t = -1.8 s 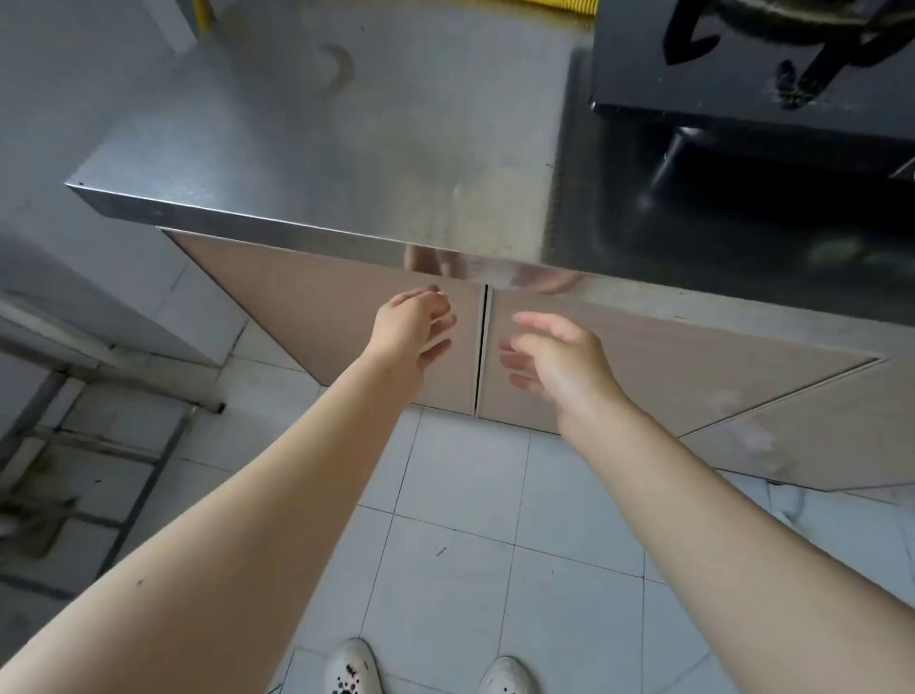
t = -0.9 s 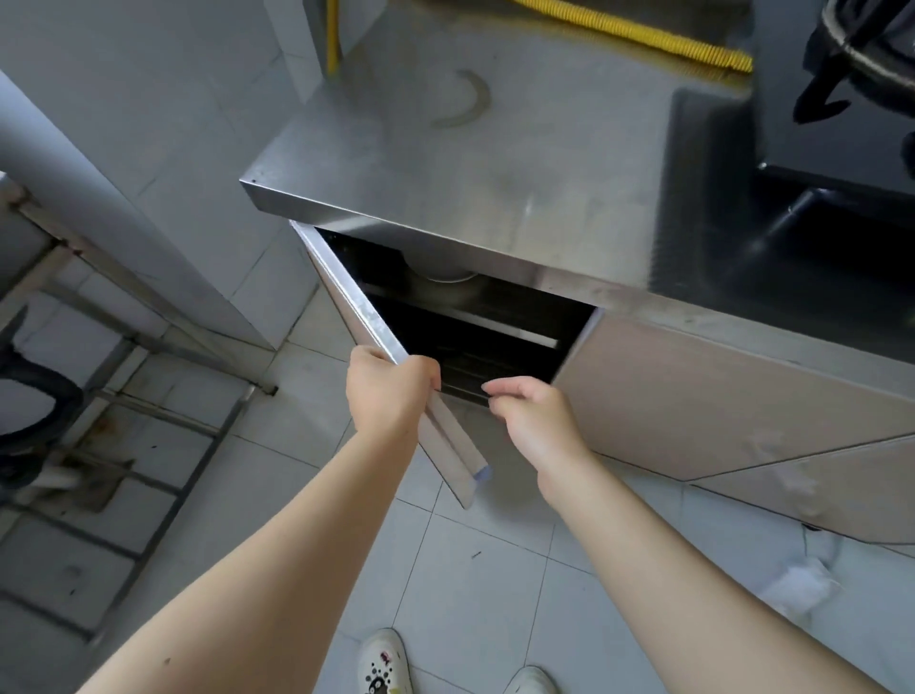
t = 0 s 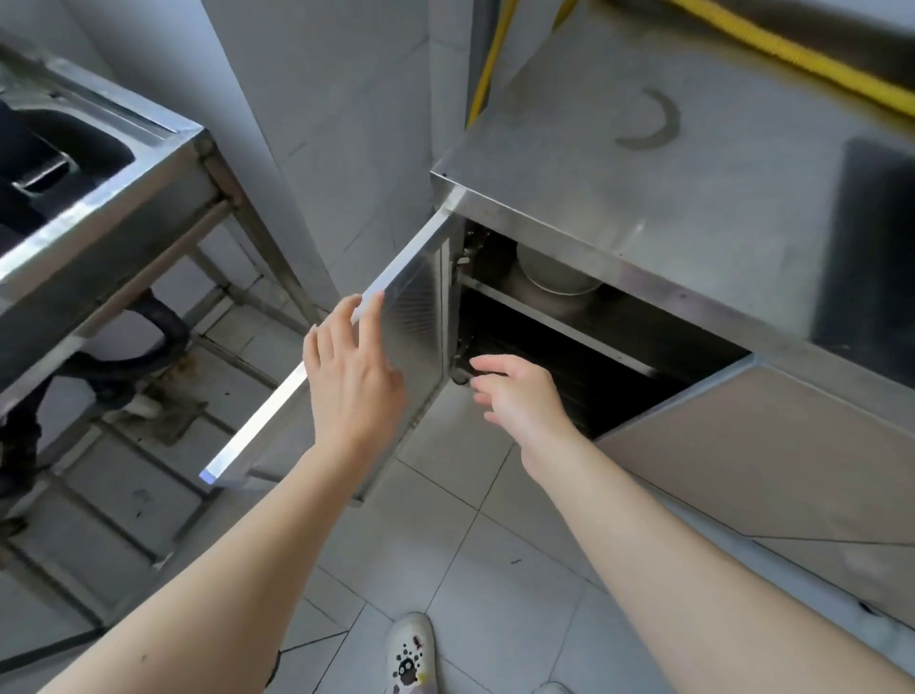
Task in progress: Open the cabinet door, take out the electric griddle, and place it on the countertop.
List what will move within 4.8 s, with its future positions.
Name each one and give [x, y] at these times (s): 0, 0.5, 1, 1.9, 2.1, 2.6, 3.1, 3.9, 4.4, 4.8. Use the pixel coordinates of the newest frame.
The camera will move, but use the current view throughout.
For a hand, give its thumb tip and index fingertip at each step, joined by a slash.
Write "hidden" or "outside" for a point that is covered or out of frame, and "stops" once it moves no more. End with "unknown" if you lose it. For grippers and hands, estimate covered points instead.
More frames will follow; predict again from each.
beige cabinet door with metal edge: [765, 458] [765, 458] [726, 467] [762, 595] [827, 661] [864, 684] stops
left hand: [374, 369]/[371, 296] [703, 400]/[692, 352] [779, 397]/[778, 393] outside outside outside/[911, 559] [585, 373]/[582, 356] [518, 339]/[501, 328] [505, 340]/[489, 330] [506, 335]/[487, 321]
right hand: [483, 386]/[468, 360] [786, 441]/[764, 414] outside/[905, 430] outside outside outside [657, 443]/[635, 428] [547, 363]/[557, 355] [528, 344]/[534, 349] [542, 367]/[544, 362]

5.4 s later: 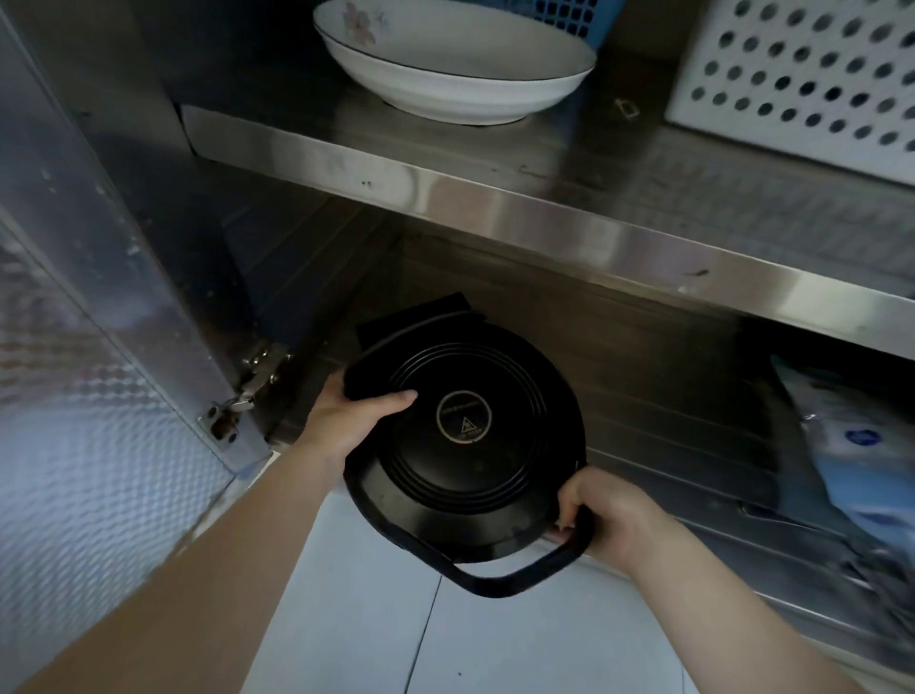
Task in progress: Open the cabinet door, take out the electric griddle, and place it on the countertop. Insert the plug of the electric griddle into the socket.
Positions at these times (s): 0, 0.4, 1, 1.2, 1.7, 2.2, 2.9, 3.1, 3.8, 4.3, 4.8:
round black electric griddle: [465, 436] [462, 434] [455, 481] [437, 555] hidden hidden hidden hidden hidden hidden hidden
left hand: [417, 394]/[371, 366] [406, 409]/[355, 384] [403, 448]/[354, 412] [374, 507]/[311, 438] unknown
right hand: [571, 530]/[539, 496] [541, 442]/[536, 435] [511, 438]/[516, 433] [525, 496]/[522, 469] unknown

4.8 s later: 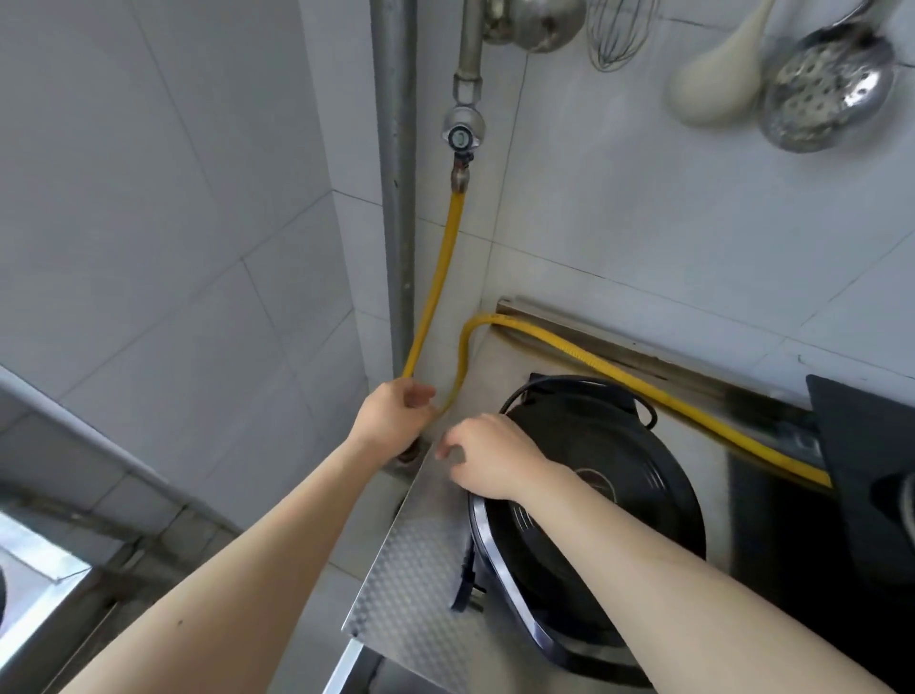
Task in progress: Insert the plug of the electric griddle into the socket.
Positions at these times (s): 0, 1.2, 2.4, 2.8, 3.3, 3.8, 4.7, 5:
round black electric griddle: [589, 515] [590, 509] [608, 492] [613, 489] [617, 488] [646, 487] [665, 464] [665, 464]
black power plug with cord: [466, 590] [619, 245] [576, 379] [584, 384] [609, 299] [654, 355] [665, 330] [668, 263]
left hand: [433, 409]/[433, 396] [539, 398]/[518, 367] [574, 383]/[555, 389] [574, 385]/[554, 388] [573, 382]/[555, 390] [602, 380]/[576, 385] [596, 353]/[566, 341] [648, 268]/[615, 276]
right hand: [453, 458]/[436, 453] [704, 274]/[704, 284] [685, 484]/[679, 479] [697, 438]/[697, 436] [664, 339]/[660, 350] [734, 445]/[731, 448] [741, 359]/[730, 364] [767, 311]/[765, 317]

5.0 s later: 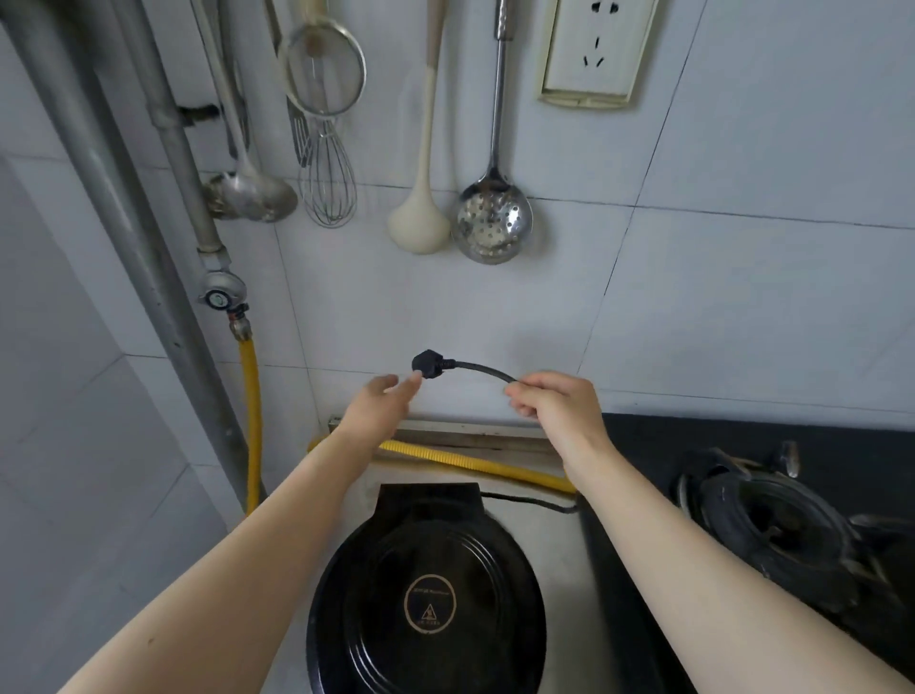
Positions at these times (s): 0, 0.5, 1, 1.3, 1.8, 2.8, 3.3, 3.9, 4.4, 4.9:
black power plug with cord: [427, 365] [476, 267] [630, 105] [640, 39] [620, 33] [602, 29] [600, 34] [596, 39] hidden hidden
left hand: [416, 371]/[403, 379] [478, 275]/[483, 255] [546, 122]/[556, 45] [540, 111]/[576, 17] [531, 127]/[576, 31] [521, 120]/[573, 29] [515, 112]/[570, 29] [470, 260]/[488, 179] [400, 501]/[372, 453] [410, 524]/[393, 521]
right hand: [506, 389]/[503, 396] [497, 326]/[502, 340] [599, 164]/[598, 143] [611, 59]/[609, 79] [587, 46]/[628, 50] [594, 40]/[624, 49] [599, 27]/[620, 78] [519, 178]/[534, 214] [482, 498]/[501, 510] [467, 563]/[495, 562]

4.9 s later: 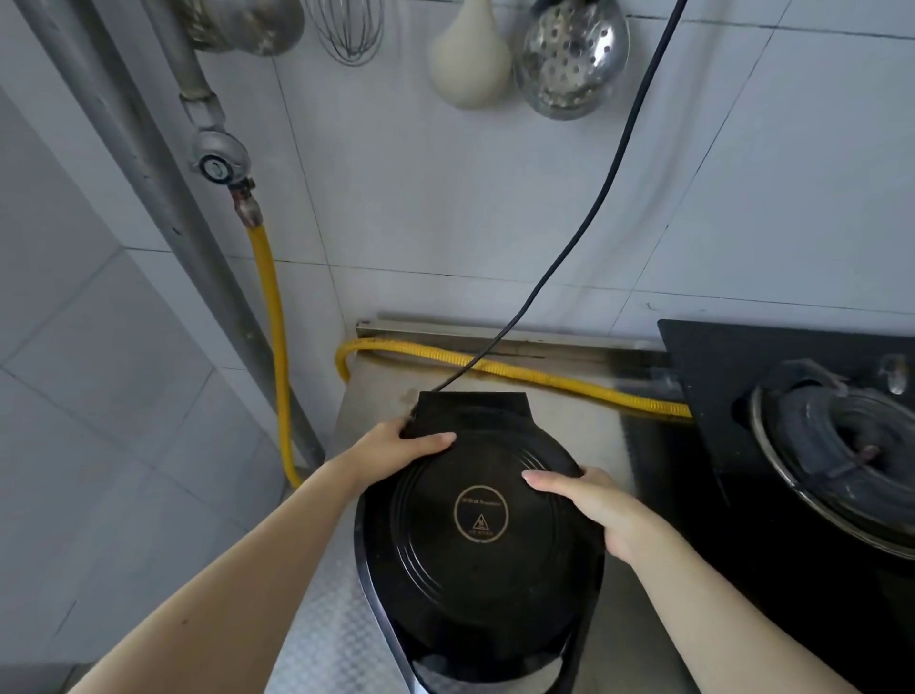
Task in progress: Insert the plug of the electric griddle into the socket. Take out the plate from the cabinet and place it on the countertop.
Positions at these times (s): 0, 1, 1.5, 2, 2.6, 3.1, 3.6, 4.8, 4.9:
round black electric griddle: [480, 532] [469, 506] [443, 523] [422, 529] stops
left hand: [455, 439]/[433, 434] [442, 390]/[421, 395] [399, 460]/[365, 439] [375, 466]/[341, 444] [370, 462]/[329, 419] outside/[460, 653] outside [409, 600]/[377, 578] [410, 613]/[385, 591]
right hand: [517, 479]/[540, 476] [512, 440]/[530, 442] [511, 454]/[531, 444] [489, 461]/[512, 451] [504, 492]/[546, 462] outside outside [467, 586]/[465, 568] [471, 601]/[469, 581]

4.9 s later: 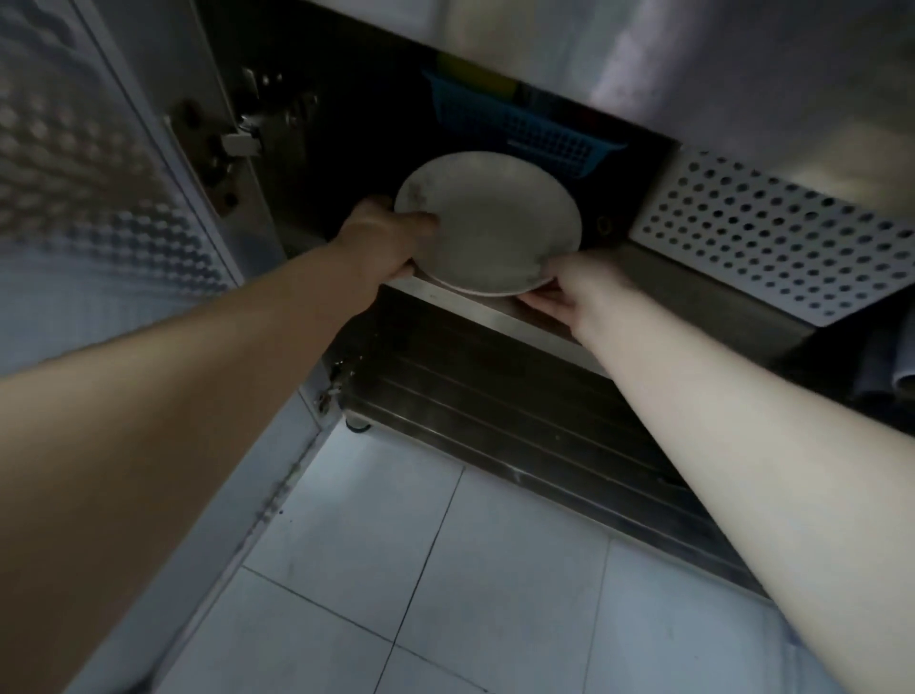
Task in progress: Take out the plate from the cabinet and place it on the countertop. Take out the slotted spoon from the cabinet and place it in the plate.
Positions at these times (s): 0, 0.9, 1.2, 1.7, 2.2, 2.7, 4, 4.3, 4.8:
white plate with flower pattern: [489, 223] hidden hidden hidden hidden outside outside outside hidden

